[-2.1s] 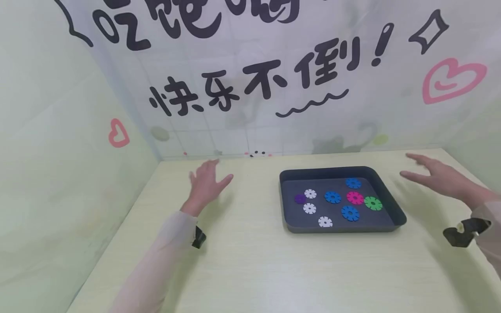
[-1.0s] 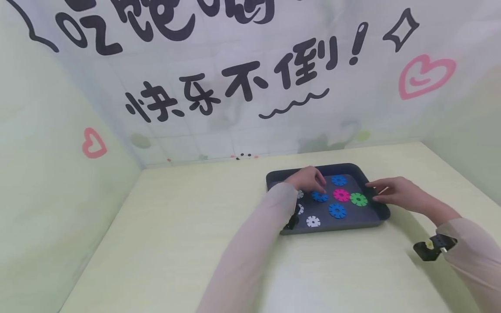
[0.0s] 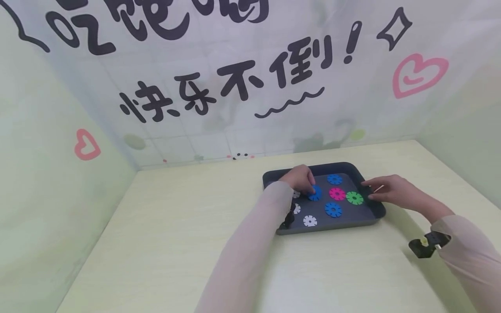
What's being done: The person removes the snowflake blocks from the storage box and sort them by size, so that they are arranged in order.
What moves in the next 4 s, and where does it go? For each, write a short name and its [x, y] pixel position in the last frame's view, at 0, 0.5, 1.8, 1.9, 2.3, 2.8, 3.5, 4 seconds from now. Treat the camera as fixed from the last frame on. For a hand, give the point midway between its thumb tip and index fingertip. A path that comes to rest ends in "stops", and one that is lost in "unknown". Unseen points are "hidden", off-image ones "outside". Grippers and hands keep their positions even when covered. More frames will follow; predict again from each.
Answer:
blue snowflake block: [315, 193] [285, 184] [248, 207] stops
left hand: [315, 189] [286, 181] [247, 205] [247, 204] [256, 192] [296, 186] [337, 202] [338, 208]

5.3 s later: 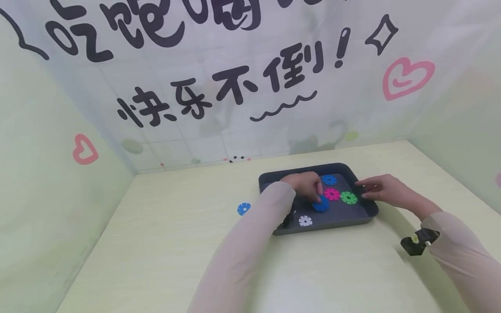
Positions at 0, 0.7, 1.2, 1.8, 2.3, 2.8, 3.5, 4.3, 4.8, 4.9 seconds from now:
blue snowflake block: [320, 203] [269, 193] [231, 208] [226, 211] stops
left hand: [322, 200] [270, 190] [230, 205] [226, 209] [231, 202] [265, 190] [317, 187] [334, 194] [333, 197] [331, 199]

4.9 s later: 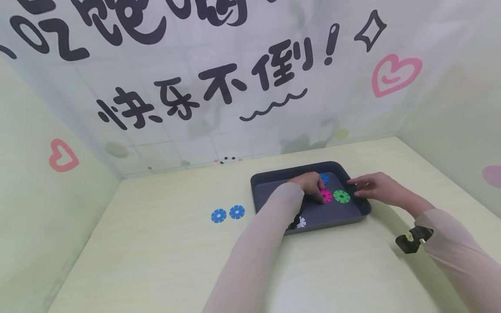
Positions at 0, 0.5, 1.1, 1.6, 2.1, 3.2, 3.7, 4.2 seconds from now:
pink snowflake block: [325, 197] [320, 195] [284, 186] [234, 200] [201, 217] stops
left hand: [324, 198] [321, 193] [283, 184] [233, 197] [200, 213] [204, 211] [251, 193] [299, 192]

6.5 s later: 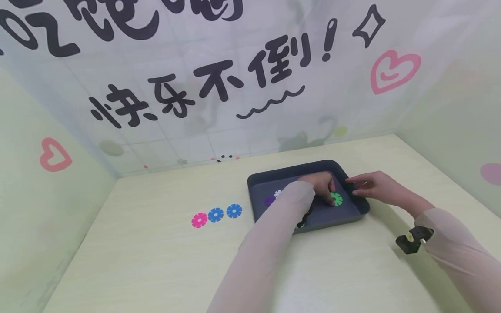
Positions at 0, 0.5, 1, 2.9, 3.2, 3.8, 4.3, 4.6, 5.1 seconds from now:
green snowflake block: [335, 199] [327, 196] [282, 185] [178, 224] stops
left hand: [335, 200] [328, 192] [283, 184] [178, 220] [186, 213] [236, 199] [278, 199] [296, 194] [313, 186]

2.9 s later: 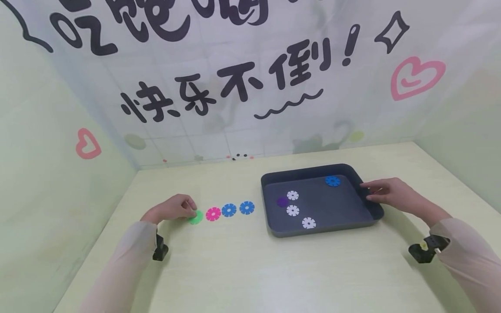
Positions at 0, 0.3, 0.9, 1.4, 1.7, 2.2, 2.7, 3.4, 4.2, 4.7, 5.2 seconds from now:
blue snowflake block: [333, 181] [333, 181] [333, 181] [333, 181] [333, 181] [333, 181] [333, 181] [336, 181] [334, 186] [331, 189] [310, 183]
left hand: [195, 213] [202, 206] [251, 196] [292, 198] [311, 195] [327, 188] [333, 182] [337, 181] [332, 187] [333, 185] [313, 180]

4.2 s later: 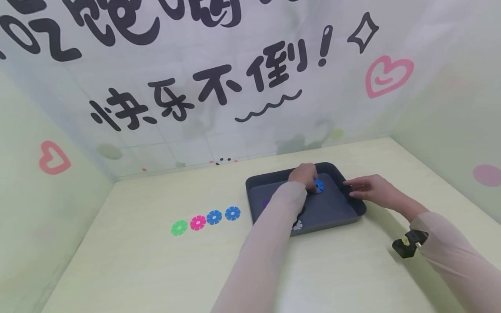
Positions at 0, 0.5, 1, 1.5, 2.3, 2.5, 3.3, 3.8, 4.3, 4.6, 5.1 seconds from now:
blue snowflake block: [317, 186] [314, 189] [293, 184] [252, 189] [186, 220] [170, 225] [157, 230] stops
left hand: [316, 186] [316, 185] [296, 180] [255, 186] [186, 217] [170, 222] [160, 227] [161, 223] [205, 209] [243, 203] [285, 211]

